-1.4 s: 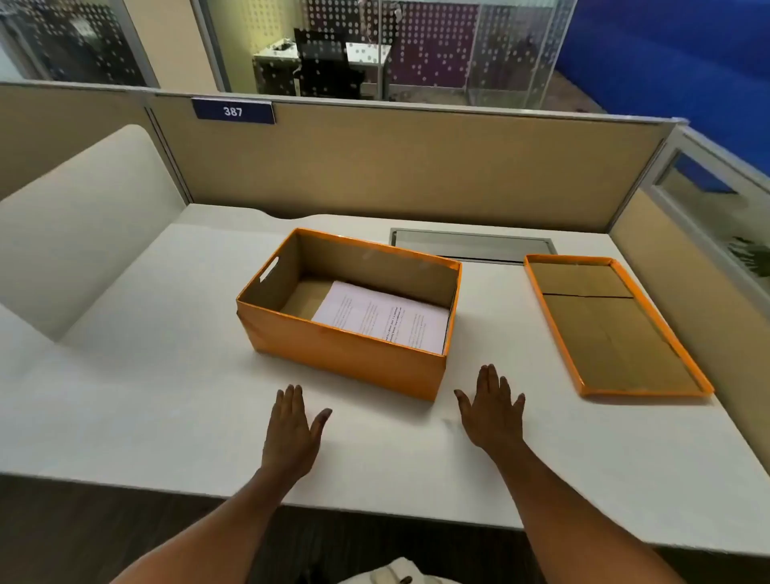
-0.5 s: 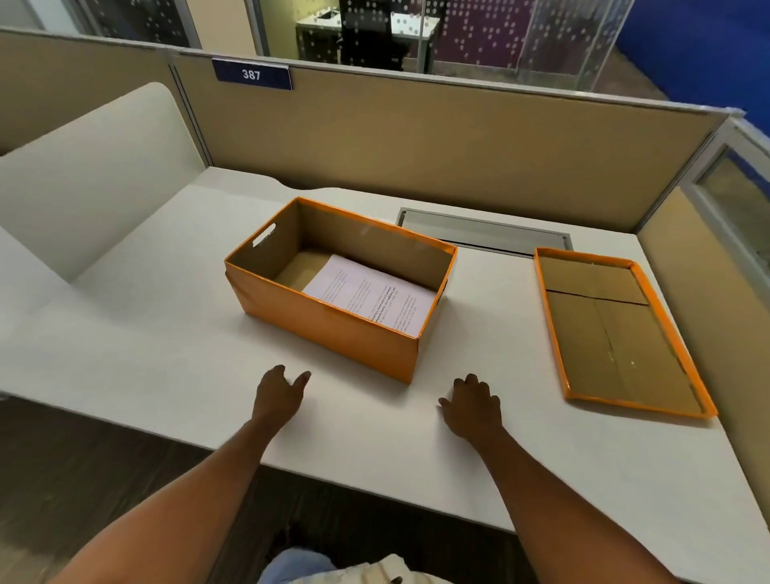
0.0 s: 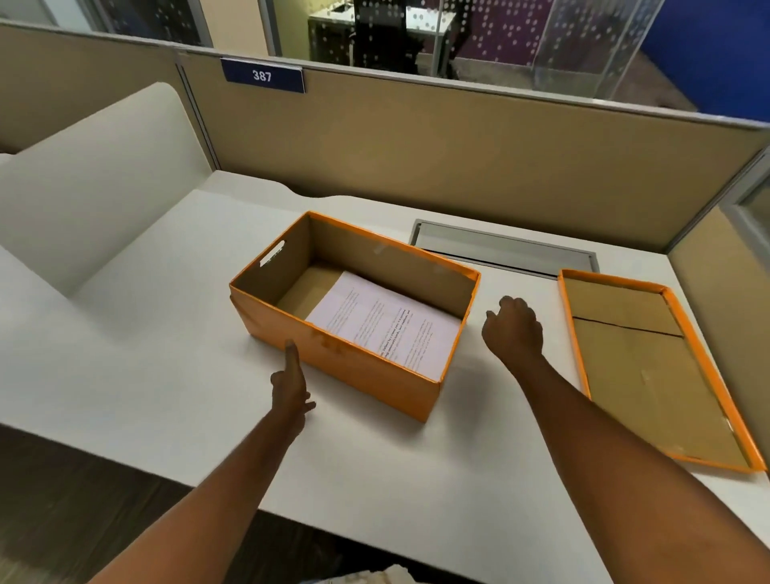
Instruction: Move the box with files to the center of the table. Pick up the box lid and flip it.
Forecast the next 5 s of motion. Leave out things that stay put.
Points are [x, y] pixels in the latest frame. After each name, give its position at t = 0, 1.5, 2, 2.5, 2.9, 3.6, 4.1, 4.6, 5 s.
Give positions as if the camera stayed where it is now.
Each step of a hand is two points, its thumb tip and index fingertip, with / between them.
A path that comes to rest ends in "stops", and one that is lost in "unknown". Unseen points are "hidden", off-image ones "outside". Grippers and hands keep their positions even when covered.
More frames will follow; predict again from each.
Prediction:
orange cardboard box with papers: [356, 313] [385, 279] [412, 329] [380, 348] [368, 360] [372, 368] [363, 365] stops
left hand: [286, 342]/[288, 371] [310, 268]/[333, 275] [333, 284]/[356, 305] [316, 297]/[332, 314] [304, 308]/[315, 324] [301, 312]/[308, 346] [358, 306]/[354, 304] [567, 350]/[544, 372] [591, 363]/[574, 385]
right hand: [492, 313]/[504, 309] [456, 247]/[458, 257] [492, 326]/[496, 322] [451, 348]/[458, 344] [436, 359]/[448, 357] [443, 372]/[454, 368] [480, 348]/[495, 379] [588, 366]/[598, 388] [664, 368]/[695, 384]

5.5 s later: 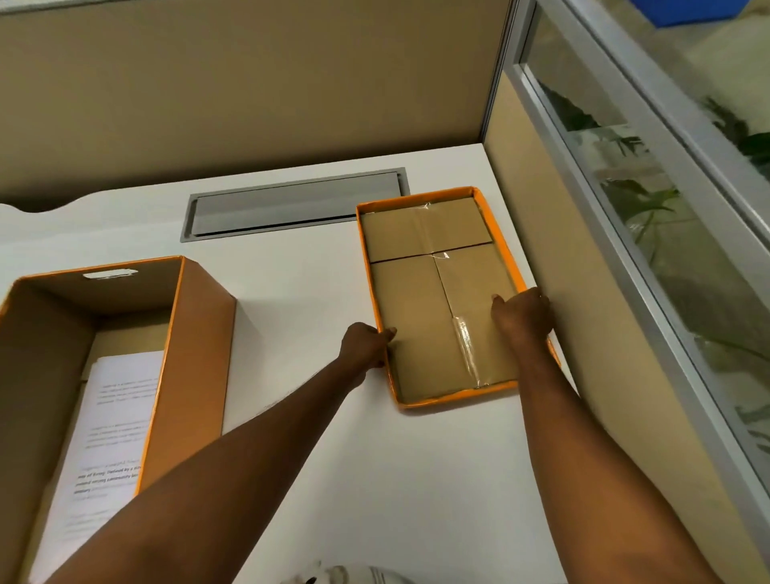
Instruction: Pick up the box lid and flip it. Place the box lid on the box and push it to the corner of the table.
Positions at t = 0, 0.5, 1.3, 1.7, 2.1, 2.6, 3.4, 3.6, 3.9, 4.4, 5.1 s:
orange box lid: [448, 297] [413, 301] [194, 305] [85, 321] outside outside outside [8, 363] [39, 388] [69, 419] [72, 413]
left hand: [391, 330]/[381, 347] [342, 310]/[345, 329] outside/[26, 353] outside outside outside outside outside outside outside outside
right hand: [499, 297]/[534, 297] [491, 307]/[504, 311] [283, 327]/[296, 334] [118, 414]/[130, 377] outside outside [31, 397]/[109, 360] [26, 397]/[118, 358] [42, 419]/[128, 379] [69, 453]/[148, 412] [81, 440]/[155, 403]

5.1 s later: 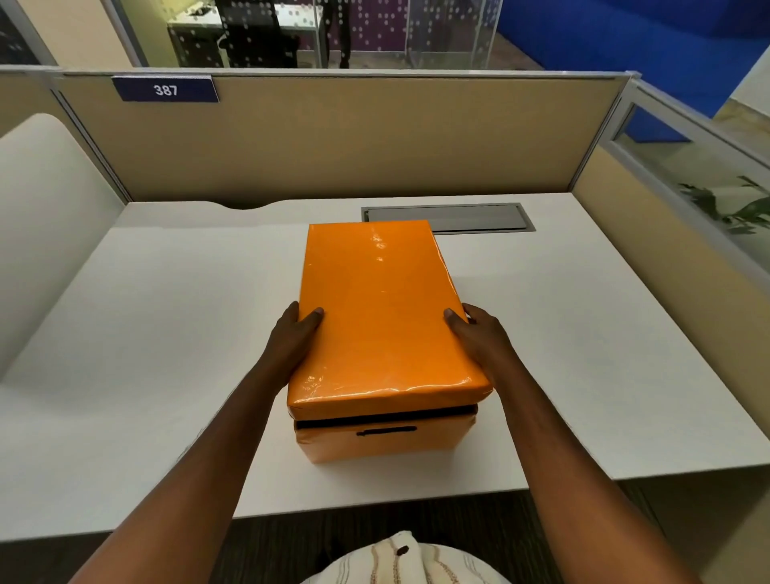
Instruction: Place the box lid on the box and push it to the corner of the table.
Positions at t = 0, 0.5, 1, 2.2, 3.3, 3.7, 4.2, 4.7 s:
orange cardboard box with papers: [385, 438] [385, 438] [385, 438] [385, 438] [385, 438] [385, 438] [385, 438] [357, 429]
left hand: [317, 305]/[305, 301] [320, 315]/[306, 309] [320, 318]/[308, 312] [303, 354]/[298, 348] [308, 343]/[278, 335] [315, 272]/[294, 261] [316, 271]/[306, 260] [315, 271]/[313, 275]
right hand: [448, 306]/[461, 302] [448, 315]/[460, 310] [446, 325]/[459, 319] [444, 340]/[458, 329] [434, 337]/[464, 316] [405, 277]/[431, 254] stops

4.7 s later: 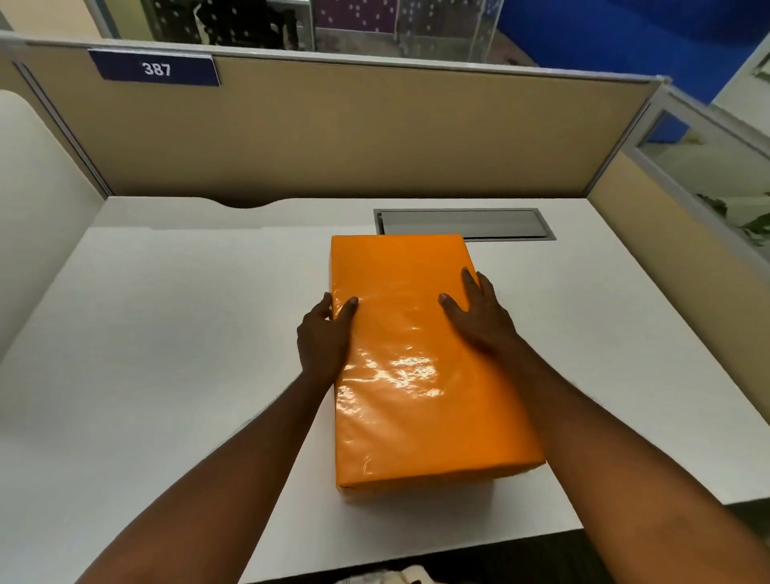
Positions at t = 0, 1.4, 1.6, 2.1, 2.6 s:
orange cardboard box with papers: [419, 489] [382, 450] [313, 413] [134, 322] [100, 301]
orange box lid: [417, 355] [374, 330] [305, 293] [126, 208] [83, 197]
left hand: [351, 296]/[343, 296] [300, 379]/[276, 347] [218, 333]/[204, 307] [36, 241]/[28, 228] [2, 232]/outside
right hand: [443, 298]/[468, 271] [444, 340]/[447, 328] [369, 313]/[379, 295] [181, 246]/[220, 229] [140, 224]/[160, 215]

